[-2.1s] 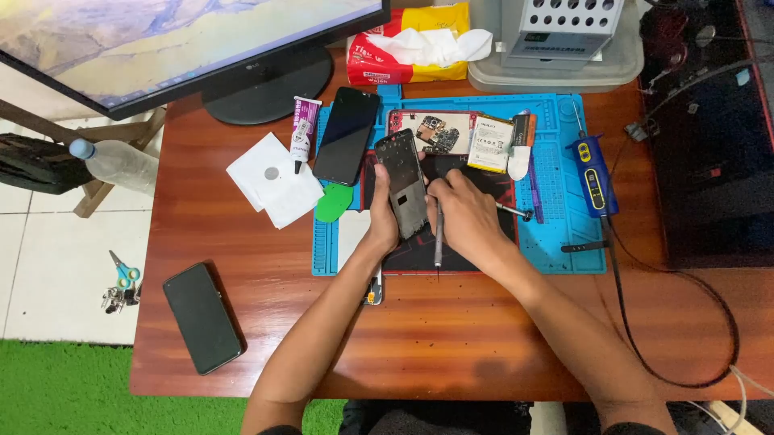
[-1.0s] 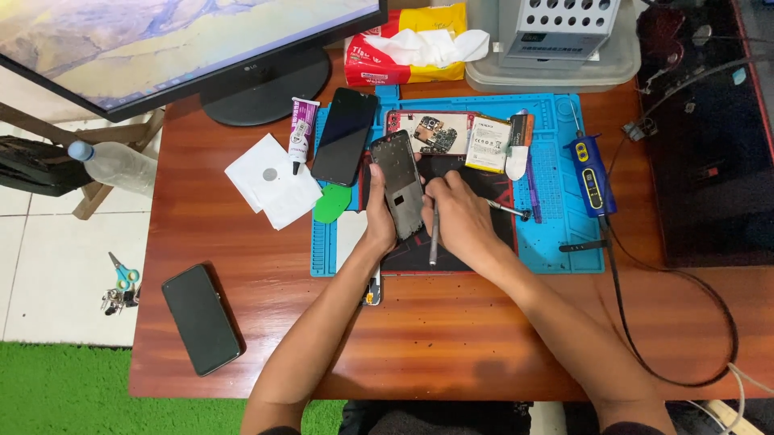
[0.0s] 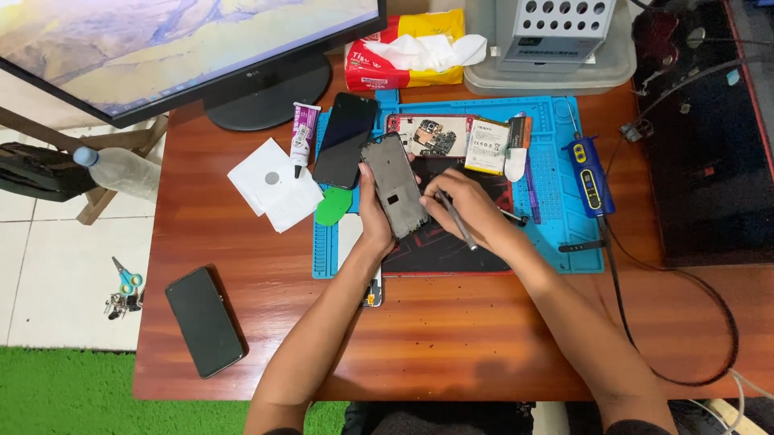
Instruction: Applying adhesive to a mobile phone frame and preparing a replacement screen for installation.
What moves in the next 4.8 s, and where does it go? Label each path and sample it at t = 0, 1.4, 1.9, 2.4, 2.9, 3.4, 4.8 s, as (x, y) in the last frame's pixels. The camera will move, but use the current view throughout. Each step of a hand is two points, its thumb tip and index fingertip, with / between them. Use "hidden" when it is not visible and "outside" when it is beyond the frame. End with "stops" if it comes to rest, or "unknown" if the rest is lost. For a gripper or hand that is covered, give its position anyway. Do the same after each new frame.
silver metal scraping tool: (456, 219) (473, 212) (470, 216) (475, 206) stops
left hand: (360, 168)/(405, 153) (369, 171)/(404, 155) (381, 173)/(409, 159) stops
right hand: (428, 197)/(430, 197) (427, 202)/(434, 196) (426, 203)/(435, 209) (432, 213)/(438, 206) stops

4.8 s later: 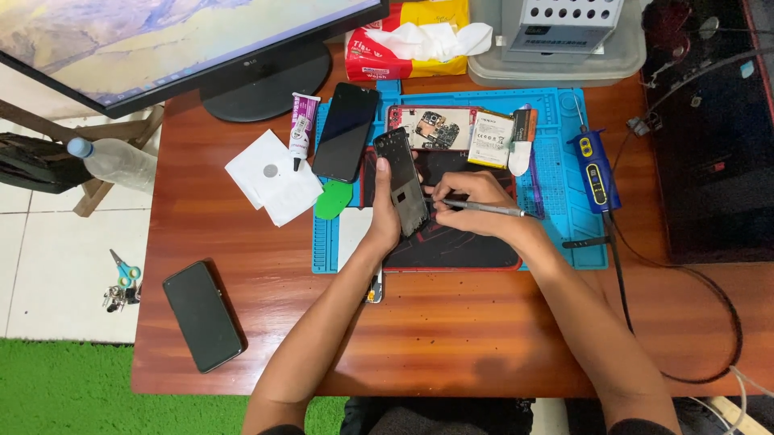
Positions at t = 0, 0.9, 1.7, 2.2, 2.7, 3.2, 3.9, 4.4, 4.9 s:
silver metal scraping tool: (479, 207) (479, 205) (479, 211) (482, 213) (483, 211) (483, 218) (482, 213) (474, 219) (478, 223)
left hand: (382, 164)/(415, 150) (379, 164)/(411, 150) (382, 164)/(415, 150) (387, 167)/(418, 151) (381, 165)/(413, 151) (382, 165)/(415, 152) (379, 164)/(413, 153) (386, 164)/(418, 151) (362, 165)/(404, 149)
right hand: (435, 210)/(442, 204) (434, 205)/(439, 201) (433, 206)/(442, 198) (434, 213)/(445, 206) (439, 209)/(446, 204) (434, 212)/(447, 206) (435, 209)/(442, 206) (435, 200)/(438, 194) (444, 184)/(436, 183)

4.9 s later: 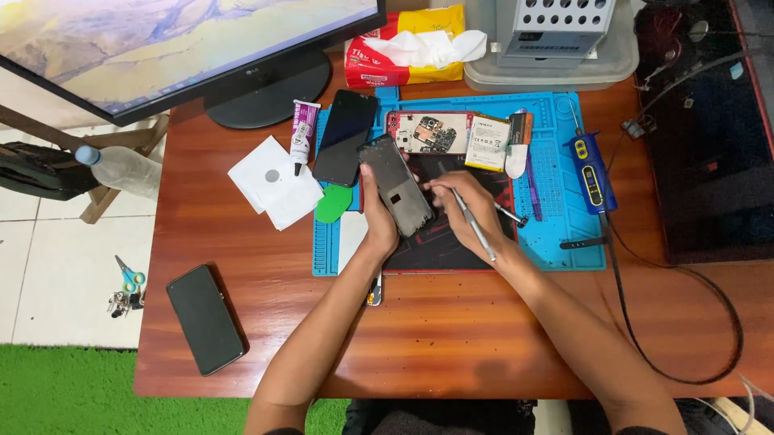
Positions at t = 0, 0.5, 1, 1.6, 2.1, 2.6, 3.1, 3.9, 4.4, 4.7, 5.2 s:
grey metal phone frame: (395, 186) (393, 187) (395, 189) (402, 189) (395, 186) (400, 187) (404, 189) (403, 189) (401, 189) (407, 190) (419, 199)
silver metal scraping tool: (474, 225) (464, 225) (468, 224) (463, 228) (456, 250) (464, 244) (461, 244) (453, 238) (448, 238) (465, 232) (476, 229)
left hand: (360, 169)/(402, 154) (349, 171)/(405, 153) (353, 171)/(407, 154) (368, 171)/(412, 155) (360, 170)/(406, 148) (371, 176)/(410, 154) (379, 177)/(417, 158) (378, 178)/(414, 158) (376, 179)/(408, 157) (377, 176)/(417, 157) (401, 180)/(434, 165)
right hand: (441, 187)/(432, 185) (427, 195)/(427, 206) (428, 198)/(428, 206) (433, 192)/(433, 214) (433, 210)/(432, 208) (426, 204)/(433, 202) (428, 202)/(432, 200) (430, 198)/(430, 196) (439, 198)/(443, 198) (432, 194)/(443, 204) (445, 182)/(450, 199)

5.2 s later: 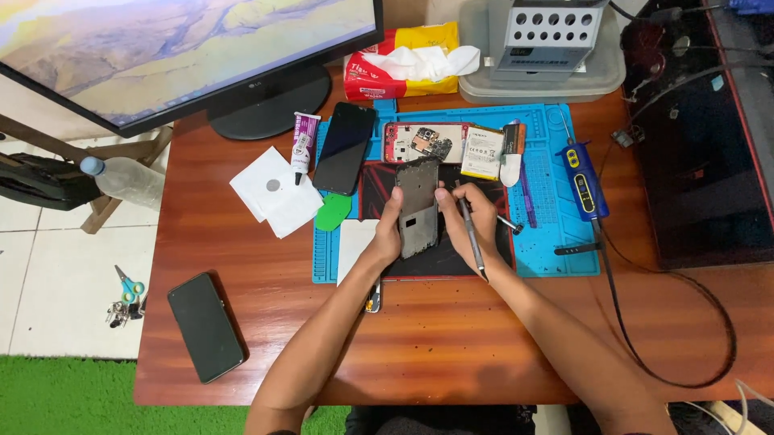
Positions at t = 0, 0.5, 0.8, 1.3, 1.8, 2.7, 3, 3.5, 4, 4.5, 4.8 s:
grey metal phone frame: (416, 207) (412, 203) (417, 208) (412, 206) (411, 207) (416, 206) (400, 197) (397, 196) (390, 194) (413, 203) (395, 195)
left hand: (398, 189)/(430, 174) (393, 189)/(428, 174) (399, 189)/(432, 176) (391, 191)/(429, 176) (386, 182)/(425, 172) (395, 189)/(428, 173) (369, 180)/(412, 166) (361, 177)/(403, 163) (353, 179)/(396, 161) (391, 184)/(422, 170) (361, 172)/(408, 164)
right hand: (441, 190)/(446, 207) (437, 195)/(445, 208) (440, 184)/(449, 204) (436, 190)/(444, 209) (431, 194)/(444, 211) (438, 183)/(447, 205) (428, 199)/(440, 211) (430, 201)/(441, 217) (426, 206)/(437, 221) (440, 183)/(445, 206) (420, 201)/(430, 214)

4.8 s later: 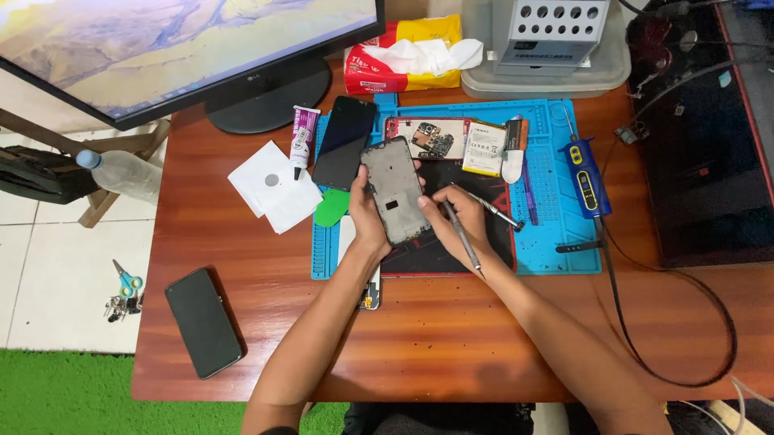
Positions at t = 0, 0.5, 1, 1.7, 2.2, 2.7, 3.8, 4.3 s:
grey metal phone frame: (395, 191) (399, 194) (398, 195) (411, 198) (404, 194) (408, 199) stops
silver metal scraping tool: (462, 236) (465, 237) (466, 235) (481, 229) (457, 240) (436, 252) (455, 237) (456, 216)
left hand: (361, 167)/(408, 159) (368, 167)/(417, 163) (363, 168)/(408, 160) (382, 173)/(421, 163) (376, 170)/(417, 160) (391, 178)/(427, 173) (387, 174)/(414, 162) (388, 173)/(393, 160)
right hand: (421, 198)/(431, 210) (430, 196)/(435, 215) (426, 199)/(436, 214) (443, 184)/(442, 205) (432, 197)/(432, 204) (432, 209)/(434, 210) (427, 199)/(440, 200) (430, 179)/(437, 187)

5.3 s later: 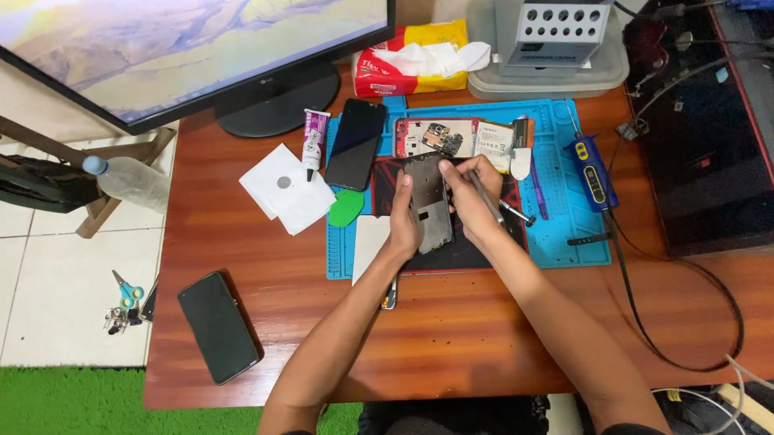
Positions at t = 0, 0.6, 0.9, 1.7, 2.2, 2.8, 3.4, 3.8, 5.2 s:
grey metal phone frame: (428, 203) (431, 203) (430, 200) (423, 196) (423, 197) (423, 193) (306, 150) (250, 132) (442, 207)
silver metal scraping tool: (486, 198) (486, 196) (503, 209) (552, 161) (561, 164) (555, 177) stops
purple and white glue tube: (314, 140) (314, 140) (314, 140) (314, 140) (314, 140) (314, 140) (314, 140) (314, 133) (498, 137)
left hand: (407, 178)/(401, 168) (416, 167)/(412, 152) (409, 168)/(441, 166) (401, 166)/(435, 165) (398, 165)/(437, 166) (396, 161)/(437, 161) (256, 134)/(301, 117) (185, 119)/(242, 88) (448, 183)/(443, 169)
right hand: (445, 162)/(456, 174) (449, 157)/(458, 173) (463, 167)/(466, 183) (503, 185)/(507, 202) (544, 194)/(562, 205) (521, 189)/(532, 193) (376, 243)/(379, 200) (322, 167)/(325, 151) (469, 156)/(475, 148)

